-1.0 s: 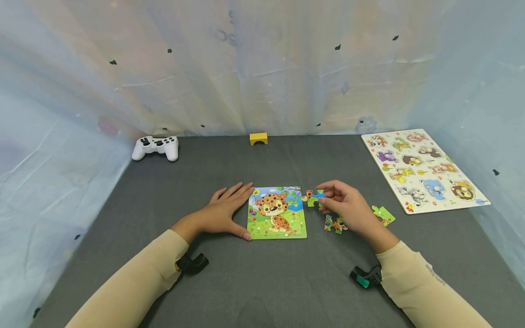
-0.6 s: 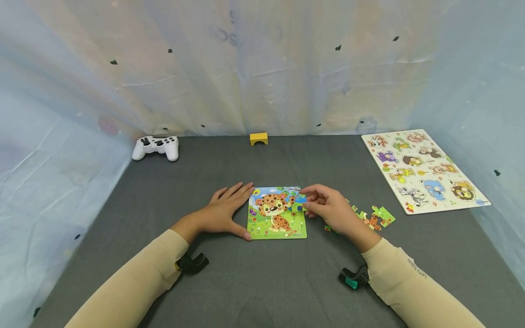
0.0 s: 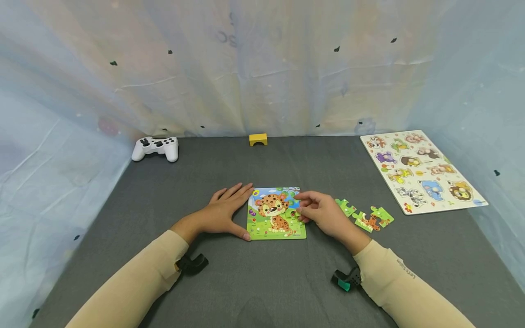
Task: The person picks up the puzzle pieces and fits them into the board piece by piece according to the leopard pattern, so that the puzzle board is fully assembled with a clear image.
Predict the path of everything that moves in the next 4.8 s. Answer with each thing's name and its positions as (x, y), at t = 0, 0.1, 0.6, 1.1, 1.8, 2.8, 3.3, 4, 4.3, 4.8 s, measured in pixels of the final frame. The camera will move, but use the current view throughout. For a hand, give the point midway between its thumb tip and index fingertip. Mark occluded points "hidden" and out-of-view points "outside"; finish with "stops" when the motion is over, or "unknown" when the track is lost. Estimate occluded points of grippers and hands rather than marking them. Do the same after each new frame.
right hand: (293, 205) (292, 205) (295, 204) (279, 227) (280, 227) (338, 173) (347, 182) (326, 224) (325, 225) (321, 217)

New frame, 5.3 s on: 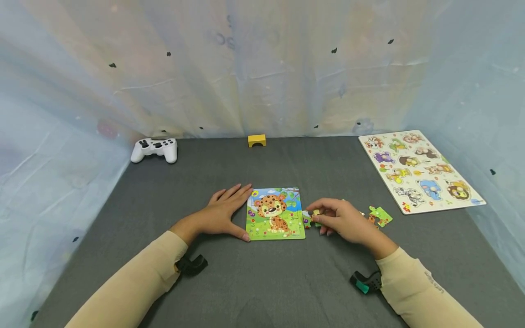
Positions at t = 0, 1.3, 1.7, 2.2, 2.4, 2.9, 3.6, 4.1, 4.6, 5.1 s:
puzzle piece with leopard cheek and purple flower: (312, 219) (263, 208) (261, 208) (260, 210) stops
right hand: (307, 217) (261, 206) (259, 205) (258, 207) (259, 208) (264, 221) (258, 232) (257, 232) (258, 230) (265, 223)

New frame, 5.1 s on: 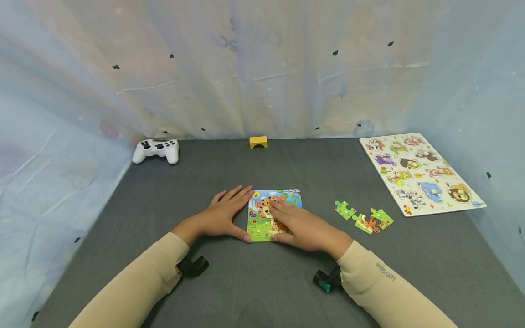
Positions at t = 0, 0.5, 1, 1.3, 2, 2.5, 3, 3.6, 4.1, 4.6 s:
green grass corner puzzle piece: (345, 210) (345, 210) (345, 210) (345, 210) (345, 210) (344, 210) (342, 213) (317, 217) (293, 221) (270, 222)
right hand: (267, 224) (288, 217) (319, 199) (349, 180) (346, 193) (341, 207) (338, 207) (318, 215) (292, 220) (268, 217)

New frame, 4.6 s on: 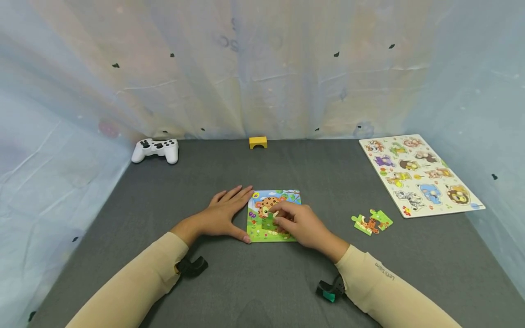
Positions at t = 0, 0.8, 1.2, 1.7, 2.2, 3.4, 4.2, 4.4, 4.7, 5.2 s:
green grass corner puzzle piece: (270, 222) (260, 227) stops
right hand: (268, 218) (255, 221) (259, 225) (256, 240) (256, 240) (320, 206) (379, 190) (386, 188) (378, 191) (354, 218)

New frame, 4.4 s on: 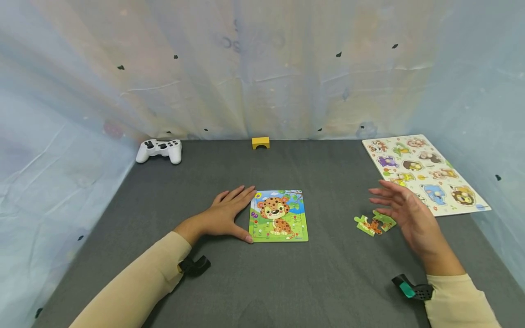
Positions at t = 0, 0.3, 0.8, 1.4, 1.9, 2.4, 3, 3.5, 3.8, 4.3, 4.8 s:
puzzle piece with orange leopard body: (368, 225) (368, 225) (368, 224) (365, 225) (359, 229) (343, 221) (305, 228) (284, 227) (281, 227) (280, 228) (277, 230)
right hand: (389, 188) (381, 192) (357, 219) (353, 222) (348, 220) (338, 216) (303, 227) (279, 225) (274, 224) (277, 228) (272, 246)

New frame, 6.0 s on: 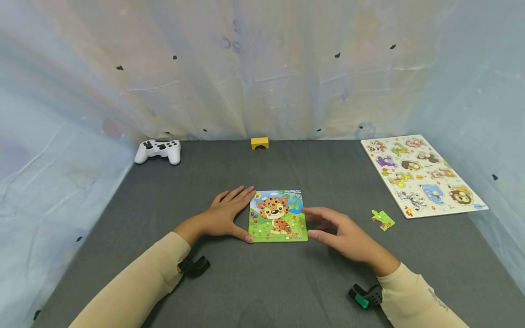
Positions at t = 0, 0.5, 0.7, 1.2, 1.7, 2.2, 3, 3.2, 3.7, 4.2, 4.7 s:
green corner puzzle piece with orange patch: (383, 220) (383, 220) (383, 220) (383, 220) (383, 220) (383, 220) (382, 229) (382, 229) (380, 231) (375, 225) (364, 219)
right hand: (304, 222) (342, 199) (364, 194) (405, 188) (407, 193) (376, 219) (375, 229) (375, 228) (377, 232) (370, 220) (363, 216)

